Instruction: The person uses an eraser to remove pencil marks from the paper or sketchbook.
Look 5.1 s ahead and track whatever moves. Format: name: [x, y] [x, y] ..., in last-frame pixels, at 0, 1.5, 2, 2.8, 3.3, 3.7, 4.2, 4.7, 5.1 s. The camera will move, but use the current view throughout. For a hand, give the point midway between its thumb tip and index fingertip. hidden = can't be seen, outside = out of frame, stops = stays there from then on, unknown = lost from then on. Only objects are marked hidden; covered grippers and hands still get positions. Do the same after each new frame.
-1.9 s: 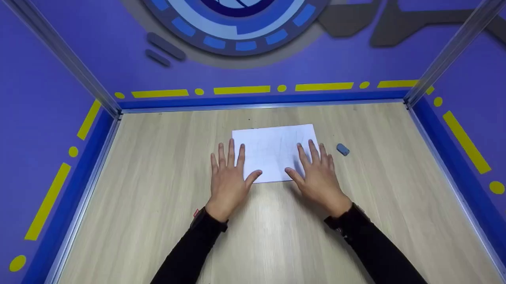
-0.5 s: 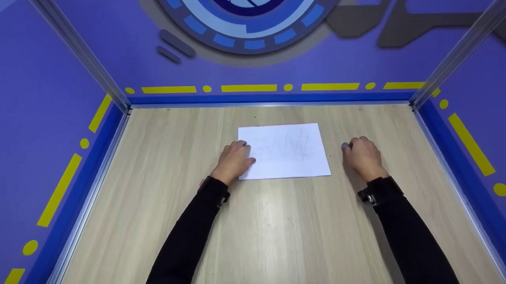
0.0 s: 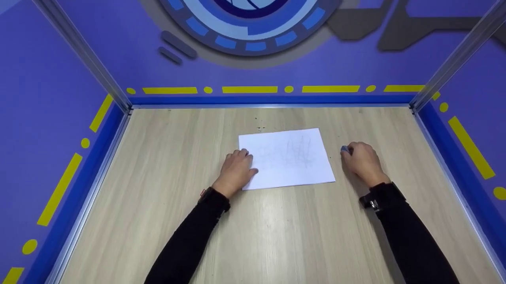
small blue-grey eraser: [345, 149] [256, 155] [257, 153] [313, 146] [319, 147] [291, 149] [258, 152] [281, 147] [316, 145]
right hand: [347, 155] [261, 161] [262, 162] [317, 154] [322, 155] [301, 153] [263, 159] [285, 156] [319, 153]

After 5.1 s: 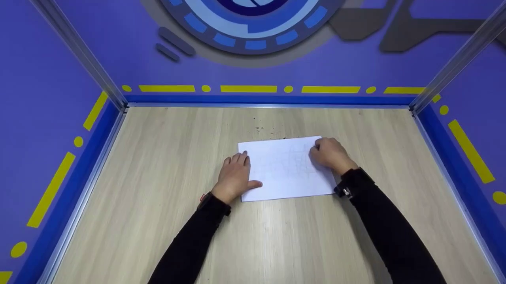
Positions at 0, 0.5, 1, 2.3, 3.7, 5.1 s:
small blue-grey eraser: [316, 147] [311, 145] [261, 152] [320, 147] [277, 147] [285, 147]
right hand: [318, 154] [312, 153] [265, 160] [322, 155] [280, 155] [287, 154]

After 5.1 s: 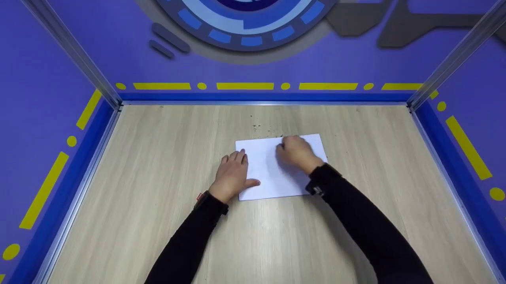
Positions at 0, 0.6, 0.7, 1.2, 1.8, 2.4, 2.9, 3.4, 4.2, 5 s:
small blue-grey eraser: [282, 145] [274, 145] [283, 144] [321, 142] [300, 142] [272, 144] [308, 141] [319, 140] [282, 142] [306, 139]
right hand: [285, 152] [277, 153] [285, 152] [322, 149] [301, 150] [274, 152] [309, 148] [321, 148] [284, 151] [307, 148]

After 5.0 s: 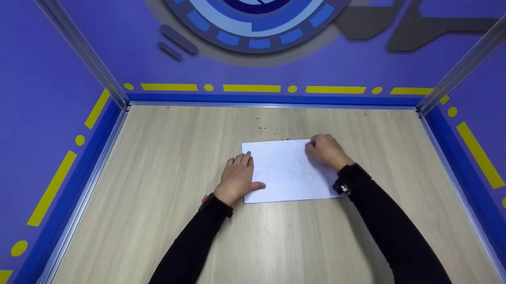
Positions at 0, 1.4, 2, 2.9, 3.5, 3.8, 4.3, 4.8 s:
small blue-grey eraser: [312, 143] [281, 146] [310, 143] [327, 143] [295, 141] [290, 142] [327, 142] [326, 142]
right hand: [313, 151] [285, 155] [311, 151] [328, 152] [298, 149] [294, 151] [328, 149] [328, 150]

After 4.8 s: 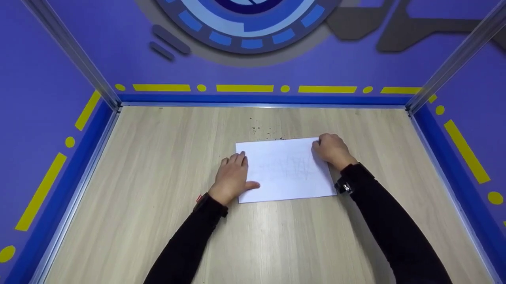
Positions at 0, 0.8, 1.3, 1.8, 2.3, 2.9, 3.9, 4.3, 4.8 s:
small blue-grey eraser: [319, 141] [273, 149] [259, 152] [265, 151] [315, 149] [317, 148] [260, 155] [263, 154] [309, 151]
right hand: [320, 148] [275, 157] [261, 160] [268, 159] [317, 156] [319, 156] [264, 163] [268, 163] [311, 160]

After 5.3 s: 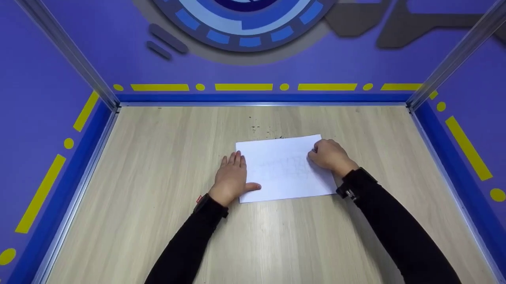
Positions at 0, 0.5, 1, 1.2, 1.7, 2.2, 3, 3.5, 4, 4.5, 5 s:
small blue-grey eraser: [314, 150] [288, 153] [250, 157] [253, 158] [299, 152] [320, 152] [275, 154] [251, 159] [264, 156] [313, 153] [320, 154]
right hand: [317, 159] [290, 160] [254, 166] [257, 166] [302, 161] [323, 160] [276, 163] [256, 166] [269, 165] [316, 161] [322, 163]

